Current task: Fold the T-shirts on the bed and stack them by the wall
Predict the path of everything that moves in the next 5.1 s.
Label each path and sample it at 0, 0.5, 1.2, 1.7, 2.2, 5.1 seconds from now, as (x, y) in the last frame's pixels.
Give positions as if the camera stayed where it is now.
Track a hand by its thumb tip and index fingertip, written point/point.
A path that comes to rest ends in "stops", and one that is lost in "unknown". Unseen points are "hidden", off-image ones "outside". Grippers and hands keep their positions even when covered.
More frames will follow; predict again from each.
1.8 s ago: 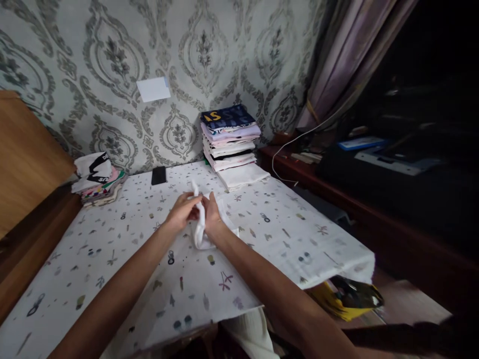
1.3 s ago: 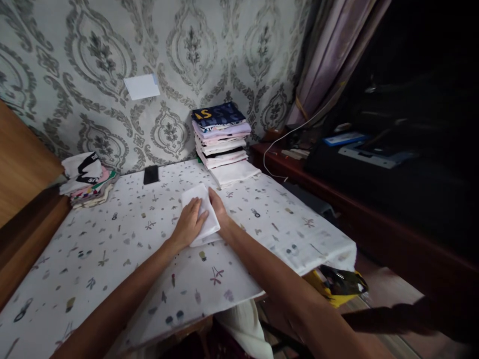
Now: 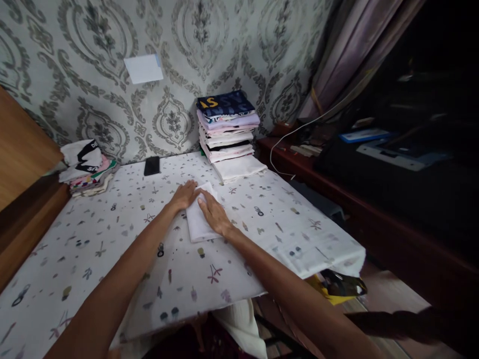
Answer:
plain white folded T-shirt: (203, 214) (204, 210) (207, 210) (214, 206) (219, 209) (242, 163)
left hand: (200, 191)/(199, 185) (213, 229)/(205, 206) (201, 214)/(198, 209) (200, 198)/(200, 198) (203, 192)/(204, 190) (88, 168)/(88, 165)
right hand: (198, 198)/(197, 189) (209, 190)/(206, 186) (209, 194)/(208, 181) (215, 218)/(217, 185) (215, 233)/(220, 187) (195, 203)/(192, 206)

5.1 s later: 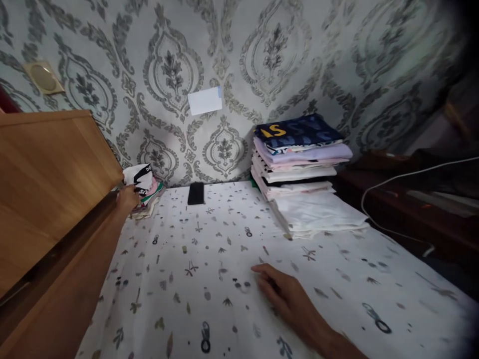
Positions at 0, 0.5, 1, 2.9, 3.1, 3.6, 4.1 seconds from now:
white T-shirt with black print: (138, 177) (136, 177) (130, 178) (145, 300) (151, 287) (149, 293) (119, 323)
crumpled white garment: hidden hidden hidden (167, 235) (126, 181) (129, 194) (129, 194)
left hand: (137, 194)/(137, 190) (135, 195)/(137, 195) (125, 174)/(126, 174) (160, 218)/(164, 214) (122, 192)/(122, 190) (140, 253)/(139, 249) (129, 251)/(128, 245)
right hand: (255, 279)/(248, 277) (252, 273)/(248, 277) (252, 273)/(249, 274) (219, 297)/(217, 276) (224, 293)/(223, 289) (203, 332)/(197, 317) (154, 313)/(150, 323)

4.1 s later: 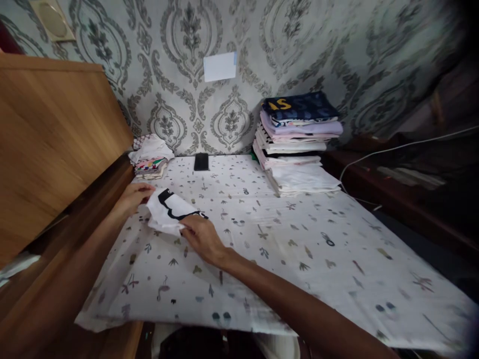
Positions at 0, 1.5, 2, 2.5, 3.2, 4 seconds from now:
white T-shirt with black print: (172, 212) (221, 250) (242, 210) (259, 184) (238, 220) (230, 278)
left hand: (157, 191)/(155, 189) (126, 251)/(120, 258) (159, 180)/(147, 175) (167, 173)/(161, 168) (164, 220)/(161, 199) (149, 272)/(152, 251)
right hand: (182, 227)/(179, 233) (299, 246)/(310, 257) (315, 168)/(320, 178) (334, 203)/(327, 206) (308, 261)/(307, 269) outside

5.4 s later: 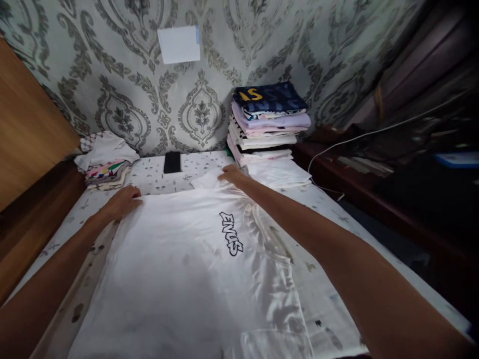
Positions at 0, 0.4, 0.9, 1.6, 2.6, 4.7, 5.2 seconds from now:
white T-shirt with black print: (191, 264) (186, 264) (178, 297) (189, 297) (189, 258) (183, 234) (183, 235)
left hand: (140, 200)/(138, 200) (132, 204)/(131, 205) (122, 233)/(124, 235) (119, 241)/(122, 240) unknown
right hand: (219, 179)/(222, 176) (223, 169)/(235, 168) (256, 250)/(247, 252) (265, 251)/(252, 253) (238, 189)/(237, 182) (246, 208)/(249, 211) (267, 237)/(264, 231)

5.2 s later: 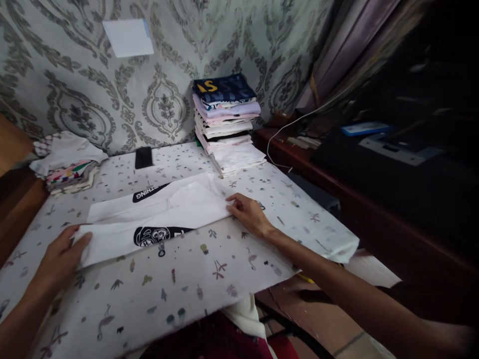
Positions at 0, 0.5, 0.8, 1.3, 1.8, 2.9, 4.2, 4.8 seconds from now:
left hand: (93, 231)/(91, 228) (100, 225)/(96, 226) (170, 195)/(168, 196) (188, 185)/(185, 188) (187, 187)/(184, 188) (125, 223)/(123, 224) (132, 237)/(125, 218) (106, 230)/(105, 222)
right hand: (227, 206)/(226, 203) (230, 209)/(228, 204) (234, 205)/(230, 203) (233, 211)/(229, 201) (241, 199)/(233, 198) (195, 187)/(190, 181) (174, 205)/(171, 194) (204, 173)/(199, 172)

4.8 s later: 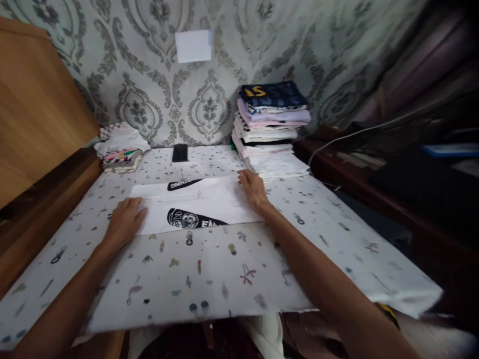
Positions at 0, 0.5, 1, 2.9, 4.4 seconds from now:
white T-shirt with black print: (195, 204) (194, 203) (192, 202) (203, 200) (219, 200)
left hand: (145, 208)/(143, 201) (142, 203)/(134, 211) (136, 203)/(130, 206) (141, 180)/(139, 179) (194, 206)/(195, 196)
right hand: (241, 173)/(235, 172) (248, 176)/(243, 176) (245, 180)/(240, 180) (144, 215)/(140, 206) (201, 201)/(196, 189)

